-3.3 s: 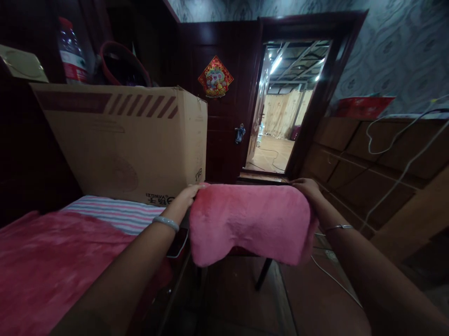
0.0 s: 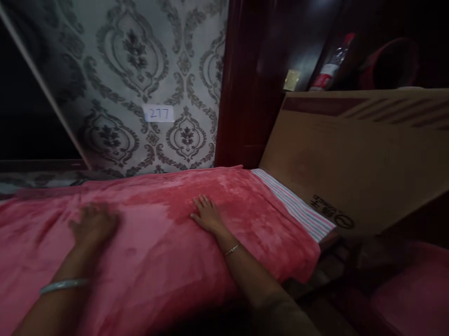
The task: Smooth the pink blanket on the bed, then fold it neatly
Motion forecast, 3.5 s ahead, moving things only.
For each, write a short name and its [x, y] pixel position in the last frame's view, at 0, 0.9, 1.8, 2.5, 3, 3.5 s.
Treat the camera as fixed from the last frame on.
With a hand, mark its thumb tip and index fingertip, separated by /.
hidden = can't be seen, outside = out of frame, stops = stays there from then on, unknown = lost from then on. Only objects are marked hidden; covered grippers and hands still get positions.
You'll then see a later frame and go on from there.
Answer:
large pink plush blanket: [133, 247] [162, 229] hidden [162, 218] [167, 212] [167, 214]
left hand: [113, 209]/[106, 203] [168, 209]/[167, 202] [167, 210]/[166, 202] [166, 211]/[164, 204] unknown
right hand: [190, 214]/[194, 199] [278, 194]/[278, 198] unknown

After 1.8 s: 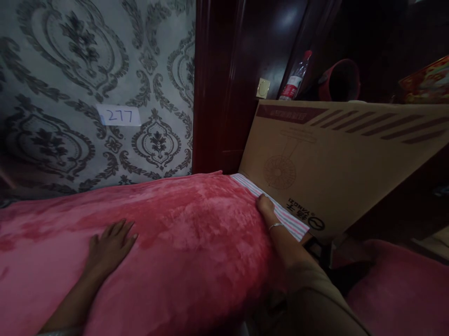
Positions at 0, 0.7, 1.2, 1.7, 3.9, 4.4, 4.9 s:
large pink plush blanket: hidden [126, 243] [134, 233] [134, 236] [147, 254] [107, 308] [107, 308]

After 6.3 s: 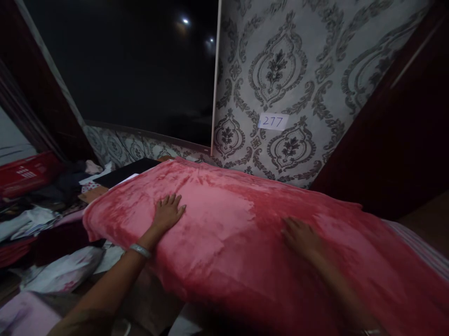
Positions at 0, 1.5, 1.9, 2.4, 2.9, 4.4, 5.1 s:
large pink plush blanket: [235, 238] [224, 217] [223, 219] [228, 224] [228, 224] [235, 239] [232, 217]
left hand: [183, 206]/[180, 197] [135, 168]/[133, 170] [144, 171]/[142, 171] [156, 185]/[157, 181] [150, 179]/[151, 180] [206, 185]/[200, 179] [213, 189]/[208, 181]
right hand: [282, 230]/[280, 220] [258, 227]/[255, 218] [257, 227]/[255, 217] [256, 227]/[254, 218] [257, 227]/[254, 218] [304, 214]/[302, 207] [241, 172]/[240, 171]

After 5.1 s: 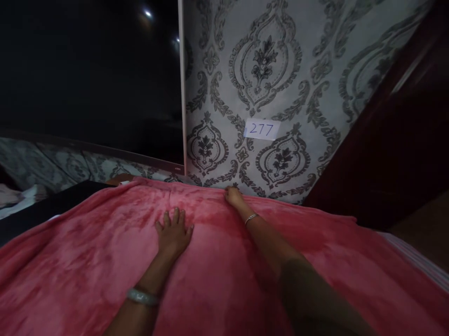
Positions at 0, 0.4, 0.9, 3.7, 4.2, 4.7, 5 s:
large pink plush blanket: [221, 261] [220, 254] [223, 262] [236, 240] [247, 261] [238, 279] [232, 285]
right hand: [227, 194]/[225, 191] [234, 189]/[232, 189] [223, 203]/[225, 196] [400, 250]/[400, 238] outside outside outside

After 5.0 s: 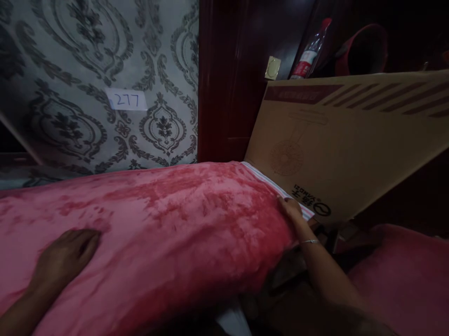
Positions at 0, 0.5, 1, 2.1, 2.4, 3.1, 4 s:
large pink plush blanket: [126, 243] [122, 250] [129, 223] stops
left hand: [96, 240]/[97, 238] [97, 239]/[100, 235] [129, 206]/[130, 195] [146, 205]/[140, 197] [147, 203]/[141, 196] [145, 207]/[140, 200] [155, 214]/[156, 203]
right hand: [277, 197]/[280, 205] [291, 209]/[294, 211] [164, 208]/[165, 192] [189, 193]/[193, 184] [226, 189]/[228, 182] [255, 192]/[258, 189] [211, 172]/[211, 168]

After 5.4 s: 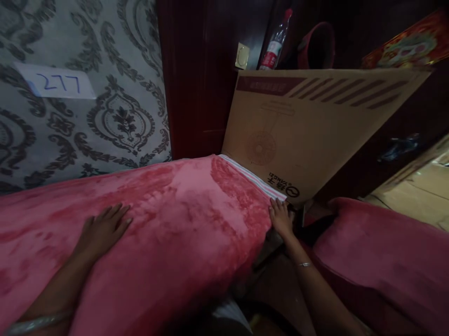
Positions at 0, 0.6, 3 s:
left hand: [127, 216]/[128, 208] [133, 233]/[131, 216] outside
right hand: [271, 206]/[271, 199] [147, 214]/[144, 202] [158, 220]/[154, 209]

